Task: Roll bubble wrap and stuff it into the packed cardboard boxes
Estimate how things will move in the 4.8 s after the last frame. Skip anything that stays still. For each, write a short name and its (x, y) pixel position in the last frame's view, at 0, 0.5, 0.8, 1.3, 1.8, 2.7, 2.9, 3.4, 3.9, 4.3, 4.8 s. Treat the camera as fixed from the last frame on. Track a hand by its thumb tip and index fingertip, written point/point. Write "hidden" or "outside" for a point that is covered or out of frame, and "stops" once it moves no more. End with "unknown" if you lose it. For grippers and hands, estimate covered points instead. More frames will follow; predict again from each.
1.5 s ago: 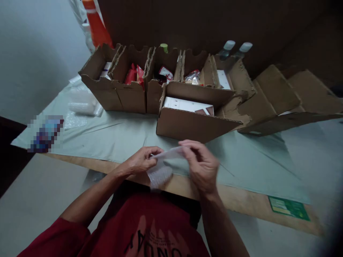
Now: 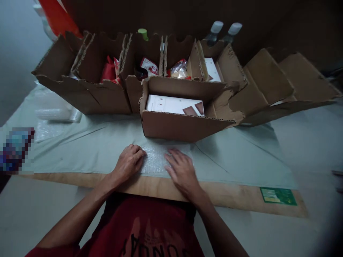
small bubble wrap strip: (158, 161) (159, 160) (160, 161) (142, 173) (130, 155) (129, 157) (129, 155) (128, 159) (137, 175) (199, 157) (213, 110)
left hand: (141, 155)/(145, 156) (132, 153)/(133, 151) (134, 154)/(133, 144) (125, 143)/(127, 140) (127, 192)/(132, 171) (121, 166)/(123, 155) (122, 160)/(122, 150) (121, 160)/(120, 151) (132, 175)/(130, 170) (155, 171)/(154, 152) (148, 161)/(149, 155)
right hand: (167, 164)/(164, 156) (184, 153)/(183, 152) (184, 154)/(183, 149) (165, 183)/(159, 165) (145, 170)/(141, 169) (140, 163)/(134, 159) (139, 166)/(134, 161) (138, 166)/(134, 160) (144, 181)/(141, 173) (209, 161)/(211, 141) (217, 109)/(218, 110)

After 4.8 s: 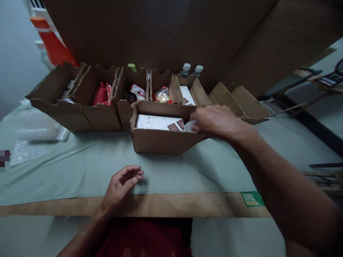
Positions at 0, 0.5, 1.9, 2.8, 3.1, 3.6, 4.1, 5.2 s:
cardboard box with white carton: (165, 129) (165, 129) (163, 151) (232, 150) (230, 147) (226, 141) (207, 97) (207, 97)
cardboard box with white carton: (190, 93) (190, 93) (190, 93) (190, 93) (190, 93) (190, 93) (190, 93) (237, 183)
left hand: (139, 175)/(139, 170) (134, 167)/(134, 158) (139, 175)/(131, 158) (228, 189)/(206, 150) (223, 185)/(208, 148) (214, 171)/(208, 145) (195, 153)/(193, 141) (173, 178)/(167, 150)

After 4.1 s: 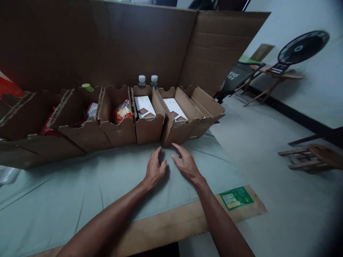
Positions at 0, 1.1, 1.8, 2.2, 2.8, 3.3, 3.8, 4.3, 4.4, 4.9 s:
wide bubble wrap strip: outside outside outside outside (4, 184) (123, 196) (129, 210) (126, 204) (131, 198) (135, 196)
cardboard box with white carton: (147, 115) (189, 189) (150, 141) (148, 142) stops
left hand: (165, 161)/(162, 147) (130, 198)/(123, 167) (124, 172)/(115, 151) (29, 197)/(32, 184) outside (69, 227)/(78, 231) (125, 219)/(127, 203) (76, 201)/(83, 193) (80, 191)/(86, 182) (117, 171)/(115, 154)

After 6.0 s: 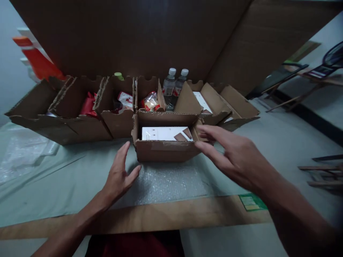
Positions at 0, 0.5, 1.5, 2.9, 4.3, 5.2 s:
wide bubble wrap strip: (161, 185) (161, 185) (156, 187) (116, 173) (117, 190) (203, 162)
cardboard box with white carton: (167, 139) (160, 136) (164, 139) stops
left hand: (138, 165)/(131, 143) (136, 160)/(129, 140) (111, 193)/(112, 190) (109, 186)/(100, 168) (102, 211)/(106, 194) (120, 206)/(123, 186)
right hand: (198, 141)/(194, 130) (179, 133)/(184, 132) (186, 176)/(188, 177) (132, 196)/(124, 194) (123, 193)/(119, 185) (215, 155)/(216, 143)

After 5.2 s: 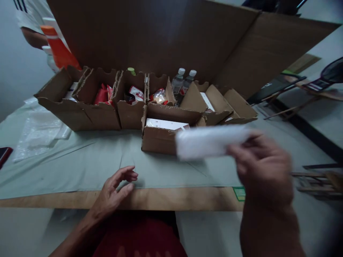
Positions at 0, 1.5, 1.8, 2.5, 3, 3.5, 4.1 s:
wide bubble wrap strip: (212, 142) (213, 153) (213, 153) (213, 153) (213, 153) (213, 153) hidden
cardboard box with white carton: (170, 129) (174, 132) (145, 146) (183, 161) (196, 144) (195, 136) (181, 112)
left hand: (133, 183)/(134, 169) (155, 151)/(145, 128) (125, 171)/(114, 150) (146, 161)/(144, 149) (181, 171)/(173, 147) (182, 168)/(177, 146) (170, 135)/(169, 129)
right hand: (220, 139)/(222, 131) (197, 149)/(199, 143) (176, 160)/(176, 157) (217, 169)/(209, 158) (207, 167)/(206, 162) (204, 161)/(203, 160) (191, 141)/(194, 133)

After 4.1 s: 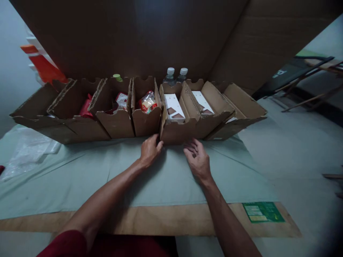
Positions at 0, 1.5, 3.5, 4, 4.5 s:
creased bubble wrap strip: (30, 147) (30, 147) (7, 155) (102, 173) (115, 173)
cardboard box with white carton: (176, 114) (169, 106) stops
cardboard box with cracker packet: (147, 107) (181, 170) (175, 140) stops
left hand: (162, 143)/(161, 136) (138, 182)/(138, 162) (25, 162)/(30, 160) (126, 189)/(127, 180) (85, 159)/(85, 152)
right hand: (184, 149)/(188, 139) (200, 211)/(207, 194) unknown

